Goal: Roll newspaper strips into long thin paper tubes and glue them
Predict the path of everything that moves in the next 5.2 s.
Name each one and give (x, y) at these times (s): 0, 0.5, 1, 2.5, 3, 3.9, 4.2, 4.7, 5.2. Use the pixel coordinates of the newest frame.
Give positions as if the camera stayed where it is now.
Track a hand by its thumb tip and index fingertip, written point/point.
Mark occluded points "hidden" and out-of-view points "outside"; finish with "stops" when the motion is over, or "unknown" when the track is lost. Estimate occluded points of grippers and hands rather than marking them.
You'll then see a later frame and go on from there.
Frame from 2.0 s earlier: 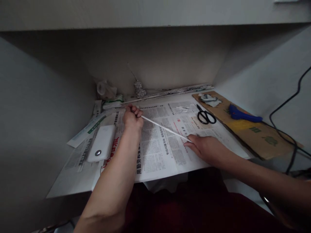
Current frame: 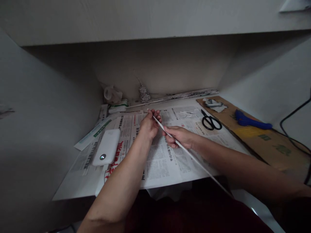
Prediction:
rolled newspaper tube: (188, 151) (189, 150) (190, 145) (191, 155) (193, 157) (197, 159) (198, 157) stops
blue hot glue gun: (249, 121) (249, 121) (249, 121) (249, 121) (249, 121) (248, 119) (235, 119) (202, 120) (202, 121)
left hand: (150, 110)/(154, 111) (158, 109)/(161, 112) (159, 110)/(162, 111) (173, 122)/(169, 119) (174, 121)/(173, 119) (174, 121)/(171, 118) (176, 122)/(172, 119) (179, 122)/(176, 118) (179, 122)/(176, 119)
right hand: (164, 126)/(165, 134) (165, 122)/(165, 130) (167, 121)/(169, 129) (170, 118)/(172, 119) (173, 119)/(174, 120) (250, 125)/(248, 119) unknown

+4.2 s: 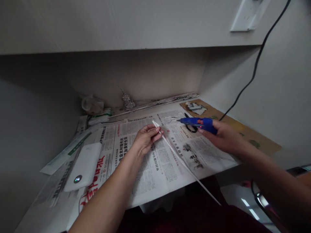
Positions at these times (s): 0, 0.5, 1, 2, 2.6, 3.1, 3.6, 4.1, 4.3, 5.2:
rolled newspaper tube: (183, 162) (183, 160) (183, 160) (183, 160) (183, 160) (184, 164) (184, 162) (189, 158) stops
blue hot glue gun: (212, 121) (179, 127) (180, 128) (180, 129) (191, 126) (228, 116) (226, 119) stops

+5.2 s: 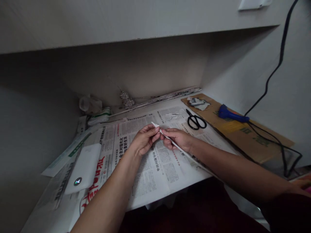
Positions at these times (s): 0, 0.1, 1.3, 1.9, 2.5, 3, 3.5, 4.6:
rolled newspaper tube: (192, 159) (193, 159) (190, 162) (191, 162) (188, 161) (185, 159) (184, 155) (159, 101)
left hand: (159, 129)/(157, 127) (159, 129)/(157, 127) (157, 128)/(155, 127) (156, 127)/(156, 126) (151, 124)/(151, 123) (139, 119)/(138, 119) (141, 121)/(140, 118) (126, 119)/(126, 119)
right hand: (163, 130)/(163, 139) (162, 130)/(164, 139) (162, 132)/(163, 142) (162, 131)/(163, 142) (162, 134)/(161, 144) (161, 138)/(161, 147) (159, 137)/(161, 146) (176, 95)/(172, 100)

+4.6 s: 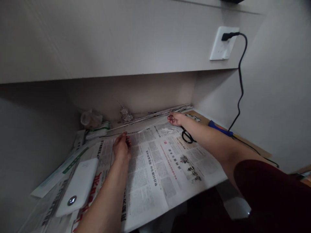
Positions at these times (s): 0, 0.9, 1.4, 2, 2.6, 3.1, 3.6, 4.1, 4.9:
newspaper strip with green stripe: (62, 170) (62, 170) (62, 170) (149, 146) (162, 168) (160, 176) (159, 160) (159, 161) (160, 153)
newspaper strip with colour photos: hidden hidden hidden hidden hidden hidden hidden (173, 184) (173, 192)
thin rolling stick: (133, 133) (135, 133) (162, 131) (158, 132) hidden hidden hidden hidden hidden
left hand: (126, 133)/(126, 133) (121, 132)/(127, 133) (119, 144)/(122, 138) (152, 140)/(149, 132) (161, 154)/(166, 154) (157, 159)/(166, 159) (147, 152)/(159, 158) (150, 139)/(149, 142) (159, 149)/(158, 138)
right hand: (170, 112)/(168, 116) (161, 132)/(159, 131) (159, 137)/(157, 138) (158, 132)/(154, 139) (154, 142)/(151, 141) (153, 156)/(148, 155) (155, 141)/(155, 140) (149, 150)/(157, 148) (155, 137)/(156, 141)

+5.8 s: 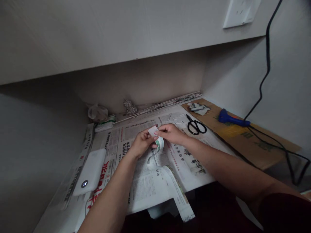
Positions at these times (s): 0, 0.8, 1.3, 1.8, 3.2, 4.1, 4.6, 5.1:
newspaper strip with green stripe: (157, 152) (173, 152) (166, 149) (163, 149) (184, 189) hidden hidden hidden
newspaper strip with colour photos: (173, 183) (176, 186) (176, 187) (176, 186) (167, 141) (173, 156) (173, 159) (169, 163)
left hand: (160, 138)/(159, 130) (160, 137)/(158, 133) (157, 133)/(154, 133) (157, 133)/(157, 136) (182, 163)/(187, 173) outside/(214, 231) (157, 125)/(156, 125) (160, 129)/(162, 129)
right hand: (155, 133)/(157, 137) (154, 130)/(156, 135) (184, 106)/(184, 108) (193, 109)/(197, 109) (162, 127)/(164, 132) (162, 129)/(168, 133) (160, 130)/(165, 135) (163, 124)/(163, 128)

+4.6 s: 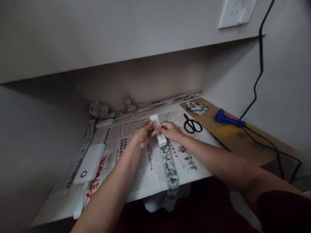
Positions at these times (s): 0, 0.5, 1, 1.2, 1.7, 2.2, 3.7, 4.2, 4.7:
newspaper strip with colour photos: (166, 155) (163, 159) stops
left hand: (153, 122)/(152, 122) (156, 127)/(158, 127) (160, 127)/(160, 130) (160, 127)/(160, 130) (159, 126)/(161, 130) (161, 127)/(161, 130) (163, 129)/(163, 132) stops
right hand: (156, 128)/(160, 132) (159, 122)/(159, 126) (158, 127)/(156, 128) (158, 127)/(156, 128) (159, 125)/(156, 127) (158, 126)/(157, 128) (159, 126)/(158, 127) (159, 125)/(160, 127) (159, 122)/(163, 128)

